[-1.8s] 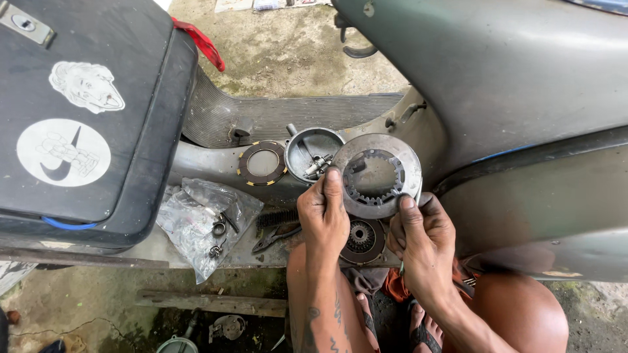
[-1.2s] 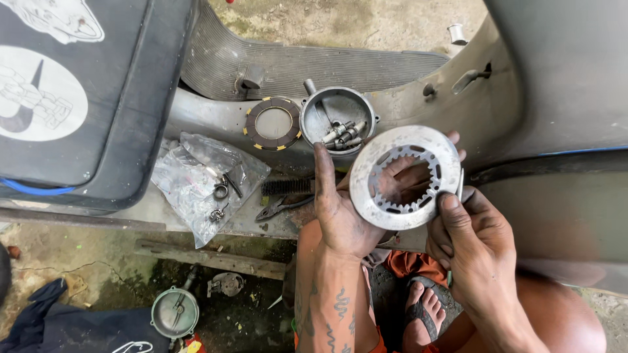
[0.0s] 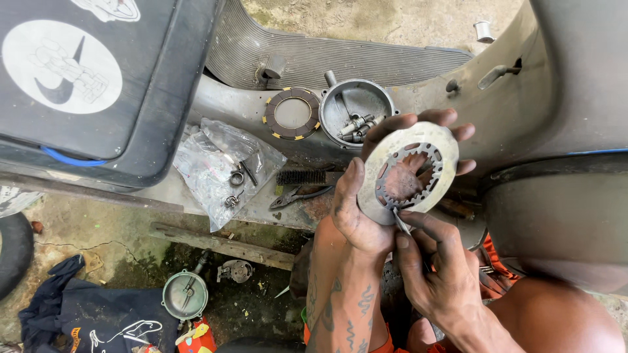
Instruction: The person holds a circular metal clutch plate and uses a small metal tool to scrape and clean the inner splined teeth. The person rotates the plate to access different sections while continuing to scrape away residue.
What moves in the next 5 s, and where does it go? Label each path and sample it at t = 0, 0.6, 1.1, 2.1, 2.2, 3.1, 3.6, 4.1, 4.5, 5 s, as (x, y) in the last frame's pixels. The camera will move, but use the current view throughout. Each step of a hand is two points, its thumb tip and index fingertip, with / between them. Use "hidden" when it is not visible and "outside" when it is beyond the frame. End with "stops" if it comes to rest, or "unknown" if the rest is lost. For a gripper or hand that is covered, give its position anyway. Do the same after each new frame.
silver clutch plate with inner teeth: (408, 175) (415, 168) (418, 175) (412, 179) (413, 180) (415, 183) (415, 183) (411, 186) (412, 188) (419, 186)
small metal scraper tool: (402, 226) (390, 206) (391, 210) (384, 214) (384, 214) (382, 216) (379, 216) (387, 220) (384, 221) (388, 213)
left hand: (355, 162)/(408, 122) (373, 157)/(424, 127) (372, 159)/(428, 134) (370, 162)/(431, 132) (370, 162)/(432, 133) (370, 169)/(432, 135) (366, 171)/(429, 137) (364, 174)/(427, 139) (366, 176)/(430, 142) (376, 169)/(440, 133)
right hand: (403, 240)/(411, 214) (401, 228)/(396, 212) (402, 232)/(395, 218) (402, 233)/(390, 216) (401, 236)/(390, 217) (395, 239)/(389, 222) (393, 241)/(385, 222) (404, 245)/(395, 225) stops

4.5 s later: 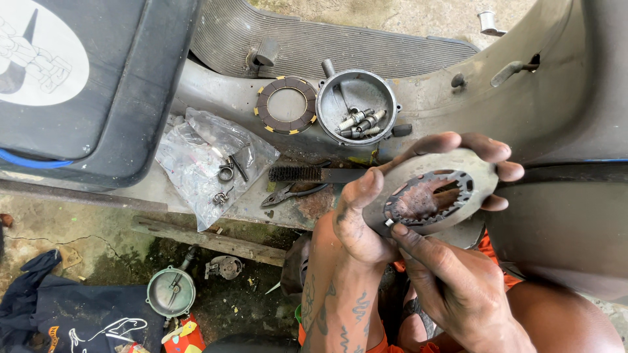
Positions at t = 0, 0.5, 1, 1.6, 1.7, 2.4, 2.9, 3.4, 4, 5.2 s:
silver clutch plate with inner teeth: (430, 194) (434, 191) (438, 187) (434, 189) (436, 186) (446, 184) (421, 171) (469, 168) (403, 156) (451, 166)
small metal scraper tool: (391, 226) (395, 216) (396, 215) (391, 225) (396, 220) (409, 227) (401, 221) (432, 226) (453, 228) (550, 212)
left hand: (377, 179)/(453, 143) (386, 170)/(459, 132) (393, 174)/(459, 133) (378, 177)/(442, 135) (379, 179)/(443, 135) (399, 180)/(464, 132) (365, 170)/(422, 113) (454, 188)/(508, 146) (397, 146)/(417, 104) (421, 171)/(430, 123)
right hand: (415, 256)/(403, 233) (412, 246)/(403, 229) (410, 244)/(406, 229) (407, 249)/(405, 234) (408, 248)/(406, 233) (421, 241)/(420, 227) (406, 242)/(409, 223) (431, 239)/(427, 237) (451, 242)/(441, 228) (499, 194)/(522, 221)

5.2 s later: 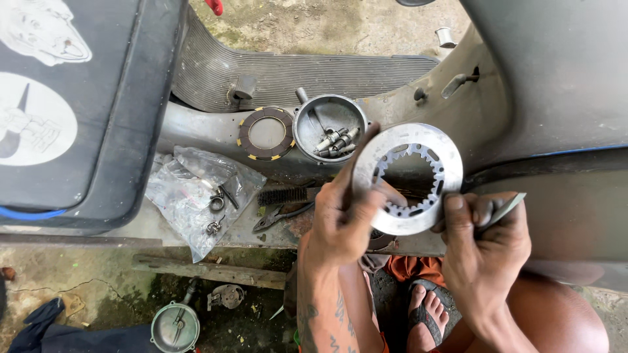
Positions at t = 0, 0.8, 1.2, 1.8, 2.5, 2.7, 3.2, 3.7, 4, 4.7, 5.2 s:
silver clutch plate with inner teeth: (407, 179) (395, 190) (381, 187) (393, 192) (413, 184) (374, 182) (370, 174) (369, 181) (375, 178) (372, 183) (372, 186)
small metal scraper tool: (502, 211) (486, 212) (461, 215) (454, 221) (503, 209) (468, 206) (395, 236) (382, 224) (384, 217) (379, 219) (379, 224)
left hand: (374, 189)/(380, 144) (333, 179)/(402, 122) (323, 191)/(358, 119) (332, 197)/(378, 156) (351, 171)/(424, 118) (321, 199)/(375, 118) (313, 187)/(362, 121) (315, 195)/(366, 126) (327, 194)/(375, 128) (324, 200)/(371, 135) (325, 206)/(375, 137)
right hand: (458, 199)/(480, 222) (445, 203)/(467, 226) (419, 217)/(445, 227) (400, 227)/(445, 230) (462, 194)/(489, 213) (462, 222)/(451, 224) (393, 250)/(408, 221) (392, 250)/(388, 227) (394, 235)/(388, 222) (390, 241)/(383, 229) (392, 244)/(386, 231)

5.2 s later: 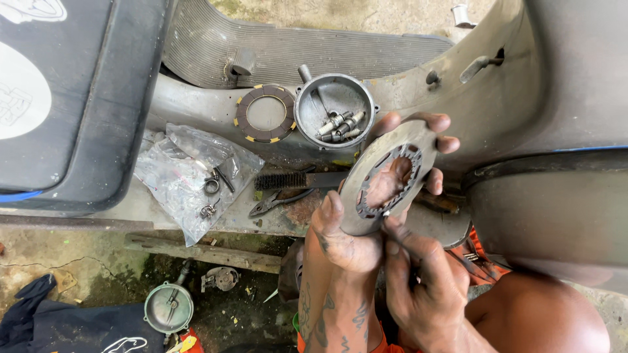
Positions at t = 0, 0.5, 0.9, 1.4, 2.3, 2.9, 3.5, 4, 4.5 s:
left hand: (334, 199)/(392, 124) (324, 202)/(384, 126) (320, 203)/(381, 129) (322, 203)/(382, 131) (327, 210)/(388, 136) (322, 204)/(380, 126) (325, 211)/(383, 135) (325, 210)/(383, 133) (323, 214)/(376, 132)

